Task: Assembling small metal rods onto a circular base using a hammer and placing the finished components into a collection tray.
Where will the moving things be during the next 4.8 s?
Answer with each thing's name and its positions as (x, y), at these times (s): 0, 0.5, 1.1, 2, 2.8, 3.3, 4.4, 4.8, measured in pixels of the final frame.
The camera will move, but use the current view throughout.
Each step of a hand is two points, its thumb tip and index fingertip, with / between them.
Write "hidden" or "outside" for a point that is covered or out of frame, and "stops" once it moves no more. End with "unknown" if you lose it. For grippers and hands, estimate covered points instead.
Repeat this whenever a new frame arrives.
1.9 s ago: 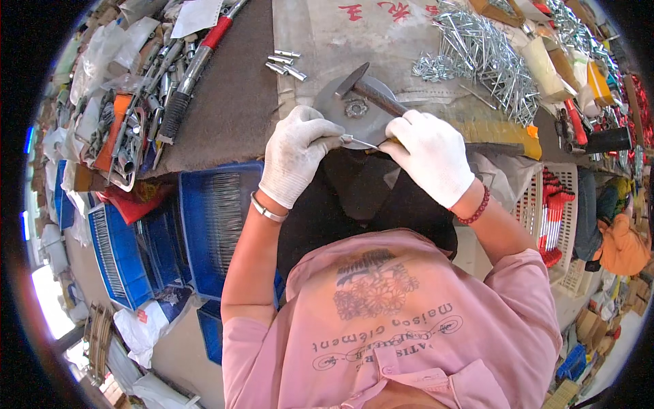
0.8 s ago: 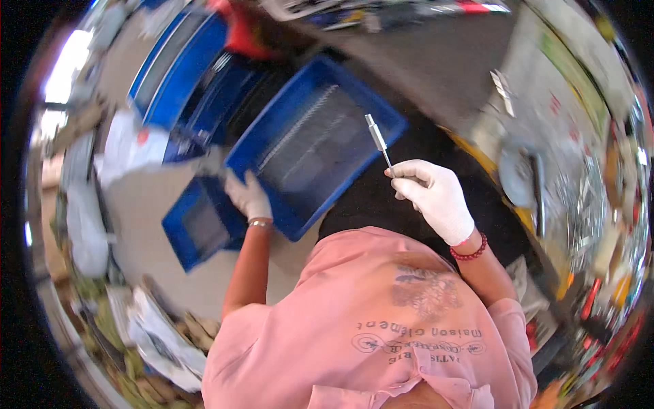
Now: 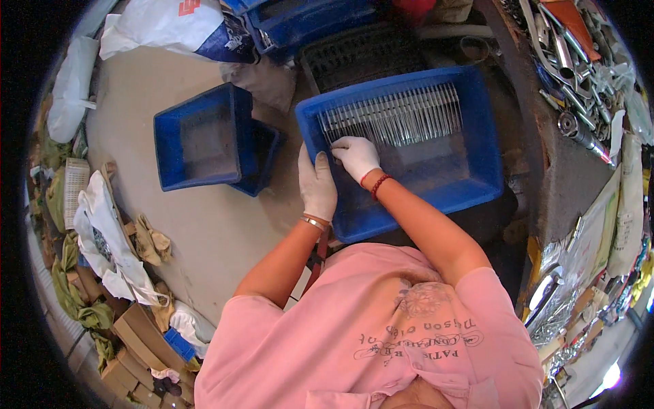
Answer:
short silver socket: (570, 241) (570, 241) (570, 241) (538, 284) (534, 277) (534, 281) stops
left hand: (320, 154)/(308, 139) (320, 150)/(310, 137) (526, 192)/(534, 187) (533, 282)/(538, 280) (531, 272)/(536, 272) (530, 275)/(535, 277) stops
right hand: (333, 151)/(332, 147) (352, 156)/(350, 149) (491, 264)/(487, 250) (539, 321)/(543, 318) (526, 298)/(527, 297) (538, 306)/(539, 305) (541, 288)/(560, 277) (537, 288)/(554, 278)

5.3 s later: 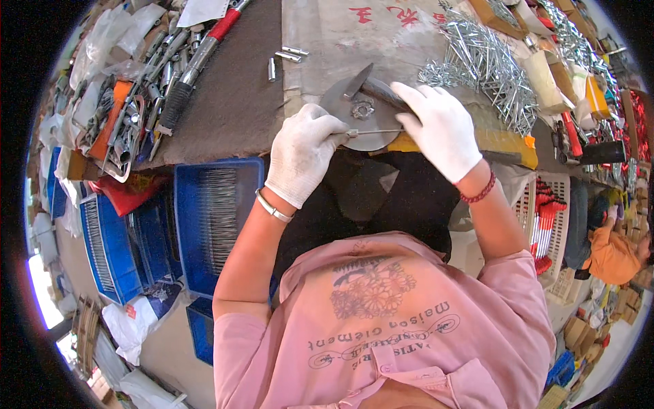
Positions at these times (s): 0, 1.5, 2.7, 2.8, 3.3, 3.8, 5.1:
short silver socket: (346, 134) (346, 136) (208, 268) (214, 250) (224, 263) hidden hidden
short silver socket: (272, 70) (272, 70) hidden hidden hidden hidden (291, 95)
thin silver rod: (378, 131) (371, 139) (229, 270) (231, 252) (236, 265) hidden hidden
left hand: (343, 137)/(341, 132) (339, 140)/(341, 130) (238, 301)/(232, 299) (234, 275)/(230, 273) (232, 289)/(225, 287) (234, 287)/(228, 286) (292, 94)/(294, 83)
right hand: (402, 117)/(392, 90) (397, 141)/(398, 127) (241, 261)/(240, 261) (242, 252)/(242, 252) (240, 269)/(241, 268) (237, 264)/(238, 261) (488, 103)/(487, 106)

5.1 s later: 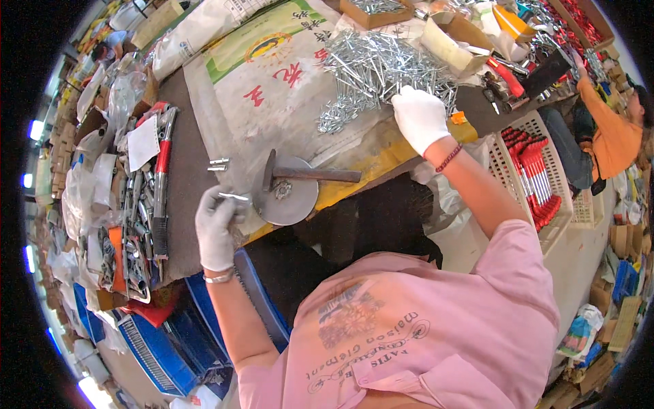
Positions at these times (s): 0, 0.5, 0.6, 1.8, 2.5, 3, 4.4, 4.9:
short silver socket: (233, 196) (272, 212) (276, 208) (279, 212) (279, 212) (280, 211) hidden hidden
left hand: (231, 199)/(230, 187) (276, 216)/(273, 208) (277, 215)/(272, 207) (281, 217)/(277, 209) (280, 215)/(277, 208) (283, 215)/(278, 208) (281, 213)/(277, 207) (282, 209)/(278, 207)
right hand: (401, 105)/(402, 107) (326, 187)/(318, 187) (313, 196)/(310, 196) (344, 142)/(343, 139) (348, 124)/(353, 122) (353, 125)/(357, 120) (295, 201)/(293, 200) (296, 193)/(291, 192)

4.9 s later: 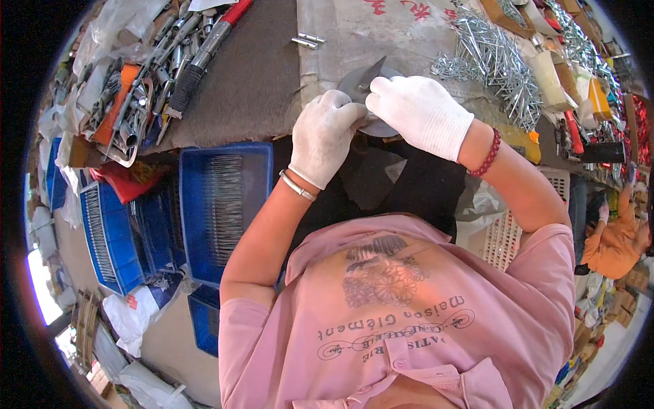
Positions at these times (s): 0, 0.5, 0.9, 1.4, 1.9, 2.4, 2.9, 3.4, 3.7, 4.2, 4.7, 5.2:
hammer with dark wooden handle: (374, 77) (374, 77) (374, 77) (413, 84) (398, 114) (401, 97) stops
short silver socket: hidden hidden (367, 116) (365, 117) (364, 117) (363, 121) (363, 121) (293, 130) (223, 174) hidden hidden hidden
thin silver rod: hidden hidden (401, 116) (398, 117) (387, 118) (391, 122) (377, 150) (317, 170) (250, 180) hidden hidden hidden
left hand: (358, 119)/(358, 114) (363, 117)/(361, 111) (358, 119)/(363, 112) (361, 120)/(361, 112) (357, 121)/(360, 110) (359, 125)/(359, 115) (350, 140)/(345, 113) (302, 150)/(281, 128) (231, 172)/(219, 171) (228, 158)/(219, 163) (167, 130)/(170, 126) (296, 56)/(297, 50)
right hand: (388, 111)/(383, 107) (384, 112)/(384, 109) (449, 85)/(449, 82) (429, 108)/(424, 83) (427, 149)/(410, 121) (420, 124)/(416, 97) (387, 170)/(382, 163) (400, 143)/(390, 117) (414, 113)/(407, 95) (420, 119)/(413, 100) (393, 120)/(388, 104) (445, 118)/(446, 106)

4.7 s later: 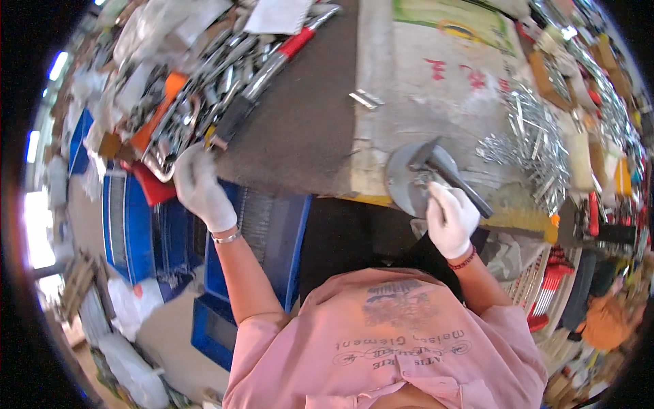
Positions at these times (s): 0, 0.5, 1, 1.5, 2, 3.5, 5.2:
hammer with dark wooden handle: (448, 176) (448, 176) (448, 176) (448, 176) (448, 176) (448, 176) (438, 186)
short silver socket: (363, 101) (356, 106) (403, 178) (402, 189) (403, 193) (400, 194) (400, 189)
thin silver rod: hidden hidden hidden (537, 150) (430, 196) (431, 197) (424, 196)
left hand: (210, 155)/(213, 151) (350, 109)/(352, 103) (395, 180)/(397, 176) (399, 192)/(399, 186) (397, 196)/(397, 190) (394, 198)/(396, 192) (391, 195)/(394, 187)
right hand: (431, 196)/(431, 183) (478, 204)/(483, 195) (518, 171)/(521, 173) (528, 176)/(530, 173) (448, 204)/(442, 197) (484, 165)/(484, 165) (462, 214)/(458, 186)

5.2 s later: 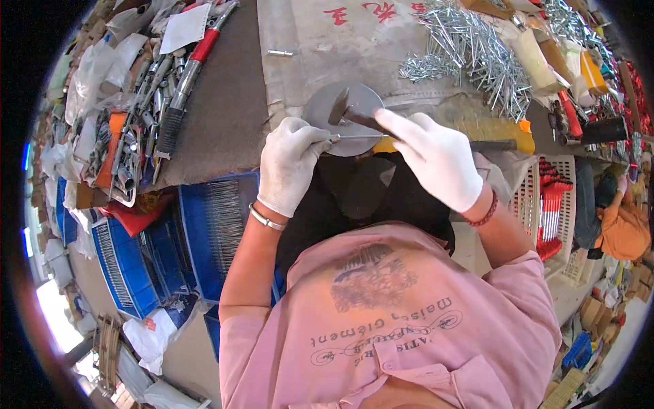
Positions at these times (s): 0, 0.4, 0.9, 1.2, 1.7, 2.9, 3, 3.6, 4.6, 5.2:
hammer with dark wooden handle: (366, 121) (369, 116) (369, 107) stops
short silver socket: (331, 138) (331, 140) (334, 136) (328, 145) (217, 195) hidden hidden hidden hidden hidden
short silver socket: (280, 53) (280, 53) (280, 53) (280, 53) (280, 53) (280, 53) (280, 53) (275, 70) (334, 139) (335, 140)
thin silver rod: (361, 137) (363, 135) (355, 164) (347, 176) (247, 198) hidden hidden hidden hidden hidden
thin silver rod: hidden hidden hidden hidden hidden hidden hidden hidden (367, 137) (351, 138)
left hand: (326, 147)/(325, 138) (326, 145)/(325, 137) (322, 155)/(314, 131) (329, 167)/(310, 139) (226, 193)/(215, 190) (234, 76)/(238, 62) (251, 68)/(257, 53) (274, 71)/(273, 54) (328, 144)/(328, 137) (327, 145)/(327, 137)
right hand: (402, 141)/(382, 112) (393, 141)/(376, 118) (370, 183)/(368, 173) (356, 200)/(353, 187) (390, 132)/(375, 111) (364, 148)/(359, 140) (359, 149)/(355, 141) (500, 107)/(500, 100) (390, 138)/(383, 135) (368, 135)/(368, 136)

